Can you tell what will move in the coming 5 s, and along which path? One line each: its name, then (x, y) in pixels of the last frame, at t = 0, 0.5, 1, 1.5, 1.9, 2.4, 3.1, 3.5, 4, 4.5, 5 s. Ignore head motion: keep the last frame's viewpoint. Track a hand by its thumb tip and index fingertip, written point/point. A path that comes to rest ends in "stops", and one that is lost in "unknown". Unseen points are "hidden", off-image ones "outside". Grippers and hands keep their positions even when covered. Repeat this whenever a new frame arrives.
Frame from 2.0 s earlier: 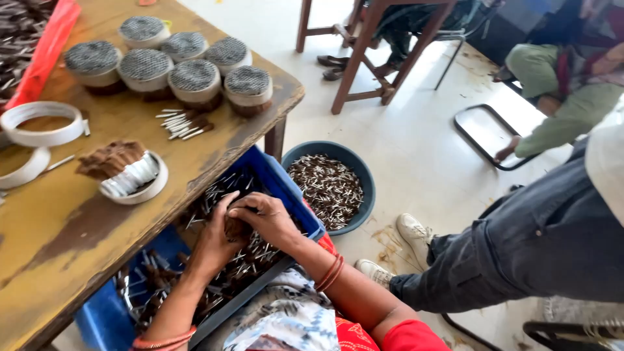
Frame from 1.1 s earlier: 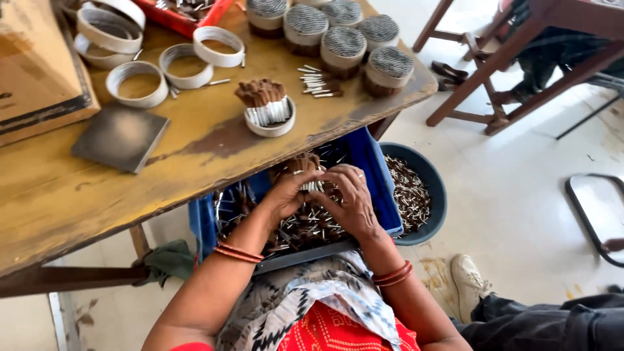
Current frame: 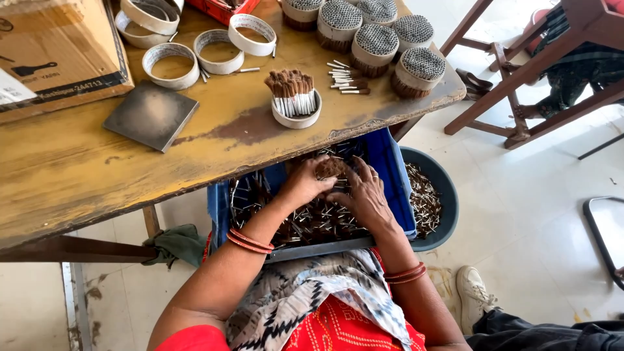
bunch of brown brush heads with silver ferrules: (330, 170) (361, 174) (348, 118) (271, 85) hidden hidden hidden hidden hidden hidden hidden
left hand: (336, 183)/(335, 169) (343, 215)/(349, 170) (296, 137)/(276, 125) (286, 127)/(234, 54) (293, 122)/(228, 43) (324, 173)/(317, 177) (272, 216)/(274, 210) (381, 231)/(422, 192) (321, 206)/(303, 153) (311, 179)/(286, 154) (301, 238)/(283, 182)
right hand: (329, 197)/(342, 160) (371, 147)/(362, 155) (343, 86)/(342, 94) (269, 101)/(269, 96) (264, 116)/(251, 46) (314, 222)/(321, 204) (352, 215)/(330, 211) (341, 185)/(328, 167) (353, 174)/(339, 161) (332, 170)/(320, 155) (300, 211)/(296, 180)

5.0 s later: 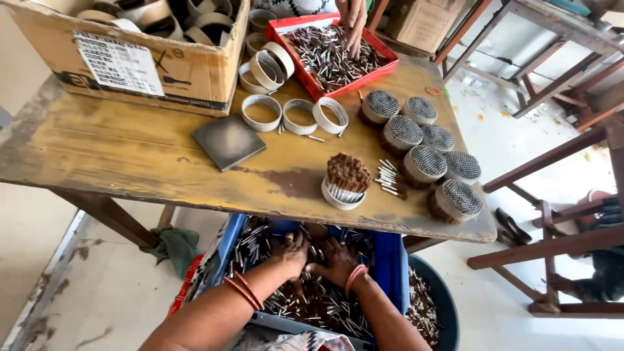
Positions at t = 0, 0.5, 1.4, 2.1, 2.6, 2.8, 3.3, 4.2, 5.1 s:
bunch of brown brush heads with silver ferrules: hidden hidden hidden hidden (335, 259) (337, 249) (345, 262) (341, 243) (351, 251)
left hand: (296, 292)/(304, 233) (298, 260)/(305, 249) (337, 262)/(333, 262) (342, 309)/(358, 293) (347, 251)/(351, 251) (348, 244)/(349, 246) (356, 261)/(353, 261) (352, 237)/(357, 242) (349, 264)/(351, 248)
right hand: (308, 266)/(316, 237) (304, 291)/(318, 254) (322, 334)/(325, 325) (324, 272)/(323, 259) (364, 251)/(364, 241) (344, 260)/(348, 252) (372, 256)/(371, 246) (344, 259)/(350, 249) (351, 255)/(357, 237)

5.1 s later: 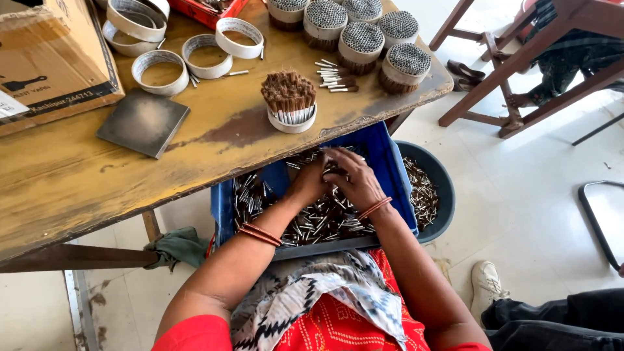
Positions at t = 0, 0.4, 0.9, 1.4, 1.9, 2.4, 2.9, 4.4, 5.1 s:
bunch of brown brush heads with silver ferrules: (330, 170) (324, 179) (322, 176) (329, 174) (317, 170) (322, 165) (327, 176) (317, 169) (314, 177)
left hand: (335, 183)/(330, 168) (336, 179)/(336, 170) (325, 181)/(329, 169) (327, 158)/(338, 163) (319, 155)/(321, 157) (336, 177)/(332, 166) (340, 175)/(340, 169) (323, 161)/(327, 160) (327, 171)/(329, 168)
right hand: (329, 173)/(328, 153) (344, 170)/(336, 159) (328, 181)/(319, 167) (342, 169)/(335, 160) (321, 199)/(310, 189) (326, 183)/(327, 169) (346, 168)/(341, 161) (324, 189)/(325, 159) (310, 202)/(313, 172)

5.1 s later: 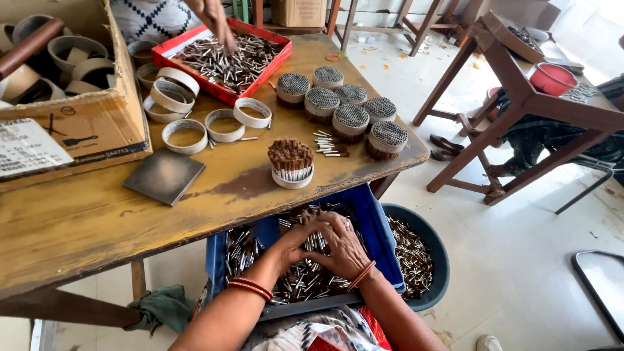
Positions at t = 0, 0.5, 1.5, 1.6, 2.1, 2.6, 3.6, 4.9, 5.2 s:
bunch of brown brush heads with silver ferrules: (312, 230) (319, 239) (320, 236) (323, 242) (312, 234) (315, 229) (317, 247) (318, 230) (315, 219)
left hand: (324, 225)/(326, 222) (326, 239)/(330, 231) (332, 244)/(337, 231) (332, 243)/(337, 231) (320, 237)/(320, 228) (321, 242)/(326, 227) (329, 245)/(328, 246) (328, 229)/(330, 222) (319, 207)/(326, 205)
right hand: (308, 253)/(311, 224) (323, 241)/(315, 229) (326, 247)/(316, 229) (331, 238)/(322, 222) (309, 245)/(318, 205) (317, 233)/(316, 209) (456, 152)/(471, 145) (323, 224)/(313, 215) (335, 211)/(332, 201)

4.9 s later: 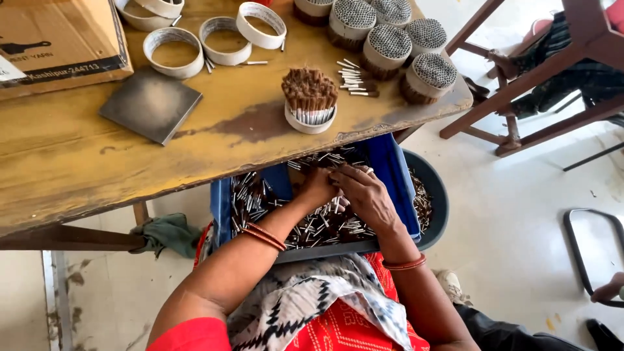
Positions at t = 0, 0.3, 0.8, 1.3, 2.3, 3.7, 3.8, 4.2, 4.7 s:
bunch of brown brush heads with silver ferrules: (335, 187) (333, 174) (326, 174) (339, 186) (338, 174) (334, 186) (335, 185) (332, 175) (342, 175)
left hand: (345, 185)/(347, 177) (341, 161)/(347, 159) (334, 157)/(339, 160) (345, 179)/(353, 167) (345, 184)/(346, 177) (352, 178)/(353, 164) (353, 193)/(359, 177) (347, 178)/(351, 167) (351, 173)/(356, 167)
right hand: (346, 184)/(335, 172) (362, 170)/(359, 158) (339, 207)/(332, 195) (339, 182)/(344, 158) (342, 183)/(343, 166) (322, 211)/(332, 160) (325, 203)/(331, 157) (326, 205)/(342, 153) (360, 174)/(358, 167)

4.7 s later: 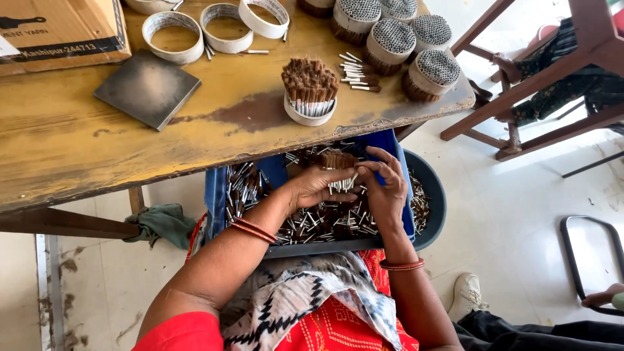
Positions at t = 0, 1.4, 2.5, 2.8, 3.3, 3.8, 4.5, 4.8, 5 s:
bunch of brown brush heads with silver ferrules: (340, 172) (336, 164) (342, 169) (344, 179) (321, 128) (279, 88) (261, 79) (283, 90) (305, 105)
left hand: (349, 170)/(355, 164) (348, 167)/(349, 161) (352, 177)/(347, 156) (350, 195)/(355, 144) (332, 140)/(331, 110) (288, 80)/(290, 83) (276, 72)/(282, 69) (301, 92)/(304, 73) (330, 130)/(296, 37)
right hand: (358, 171)/(356, 164) (357, 177)/(358, 169) (357, 170)/(365, 152) (338, 195)/(339, 168) (339, 125)/(334, 109) (309, 107)/(308, 92) (318, 82)/(326, 30) (300, 113)/(313, 29) (297, 135)/(298, 92)

